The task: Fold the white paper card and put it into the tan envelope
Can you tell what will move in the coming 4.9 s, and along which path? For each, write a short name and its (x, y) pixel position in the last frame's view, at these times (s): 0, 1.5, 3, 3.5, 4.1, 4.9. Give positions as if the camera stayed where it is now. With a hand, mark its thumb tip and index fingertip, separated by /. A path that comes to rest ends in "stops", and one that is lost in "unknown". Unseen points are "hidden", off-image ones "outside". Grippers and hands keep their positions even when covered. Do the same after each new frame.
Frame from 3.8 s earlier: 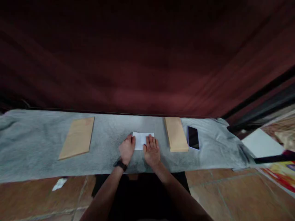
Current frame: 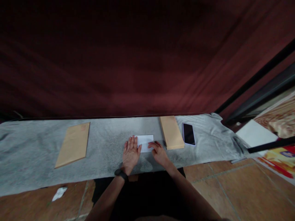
left hand: (140, 146)/(136, 138) (141, 145)/(137, 136) (145, 152)/(146, 143) (139, 159)/(144, 147) (135, 158)/(142, 149) (140, 153)/(135, 142)
right hand: (154, 150)/(146, 147) (152, 145)/(152, 136) (151, 137)/(148, 136) (152, 152)/(146, 150) (145, 151)/(143, 143) (150, 150)/(151, 141)

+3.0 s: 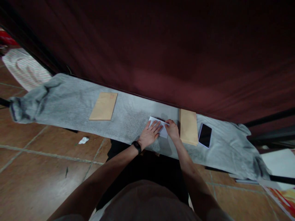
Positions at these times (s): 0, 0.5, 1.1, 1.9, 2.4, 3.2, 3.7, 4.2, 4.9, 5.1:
left hand: (159, 135)/(162, 127) (153, 138)/(160, 130) (149, 136)/(156, 131) (154, 133)/(152, 123) (161, 139)/(161, 130) (156, 141)/(158, 131) (156, 145)/(156, 134) (156, 148)/(157, 137) (159, 142)/(160, 132) (162, 138)/(163, 129)
right hand: (167, 124)/(164, 122) (166, 137)/(160, 133) (159, 133)/(159, 127) (163, 134)/(166, 127) (165, 134)/(166, 127) (161, 137)/(162, 129) (161, 138)/(165, 129) (159, 144)/(159, 135) (163, 145)/(164, 137) (163, 146)/(163, 137)

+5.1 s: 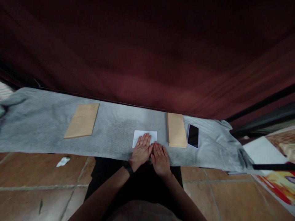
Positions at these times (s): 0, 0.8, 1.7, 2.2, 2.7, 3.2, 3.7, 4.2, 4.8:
white folded paper card: (145, 139) (145, 139) (146, 139) (146, 139) (145, 139) (146, 139) (145, 139) (153, 133) (147, 138)
left hand: (151, 147)/(152, 137) (146, 145)/(144, 135) (146, 146)/(146, 136) (145, 144)/(143, 134) (154, 145)/(156, 137) (138, 141)/(136, 132) (140, 137)/(138, 134) (147, 140)/(144, 134) (137, 138)/(137, 127)
right hand: (153, 155)/(152, 145) (151, 142)/(153, 134) (149, 146)/(148, 138) (152, 147)/(154, 138) (154, 148)/(155, 138) (153, 147)/(155, 138) (151, 148)/(155, 138) (155, 136)/(149, 134) (149, 146)/(151, 137)

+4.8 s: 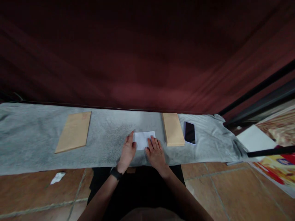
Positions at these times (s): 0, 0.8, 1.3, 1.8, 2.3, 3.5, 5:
left hand: (133, 142)/(133, 131) (139, 151)/(139, 140) (143, 148)/(139, 139) (147, 152)/(147, 141) (148, 161)/(147, 150) (140, 166)/(139, 152) (142, 147)/(140, 137)
right hand: (147, 149)/(148, 139) (139, 144)/(138, 137) (146, 144)/(147, 135) (148, 143)/(147, 136) (137, 146)/(133, 142) (151, 152)/(150, 142) (155, 155)/(151, 147)

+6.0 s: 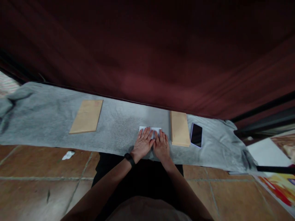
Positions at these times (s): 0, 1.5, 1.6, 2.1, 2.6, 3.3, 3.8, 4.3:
left hand: (153, 141)/(153, 131) (142, 137)/(144, 137) (144, 135)/(145, 134) (141, 134)/(141, 125) (142, 137)/(145, 132) (144, 141)/(150, 133) (141, 140)/(147, 134) (138, 139)/(140, 132)
right hand: (154, 141)/(155, 132) (156, 142)/(155, 137) (160, 140)/(157, 139) (160, 133)/(159, 130) (150, 140)/(150, 133) stops

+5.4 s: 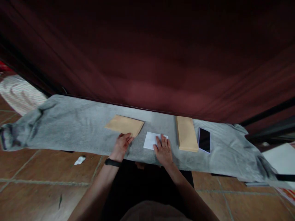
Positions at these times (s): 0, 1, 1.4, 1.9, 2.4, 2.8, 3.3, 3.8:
left hand: (132, 134)/(127, 134) (157, 153)/(155, 140) (154, 150)/(155, 140) (153, 149)/(154, 139) (153, 152)/(154, 140) (154, 156)/(154, 144) (153, 154)/(153, 143) (159, 153)/(160, 142)
right hand: (155, 146)/(157, 138) (159, 147)/(158, 139) (160, 146)/(162, 137) (159, 150)/(162, 140) (161, 152)/(164, 142) (163, 155)/(165, 145) (162, 154)/(164, 144) (162, 152)/(161, 144)

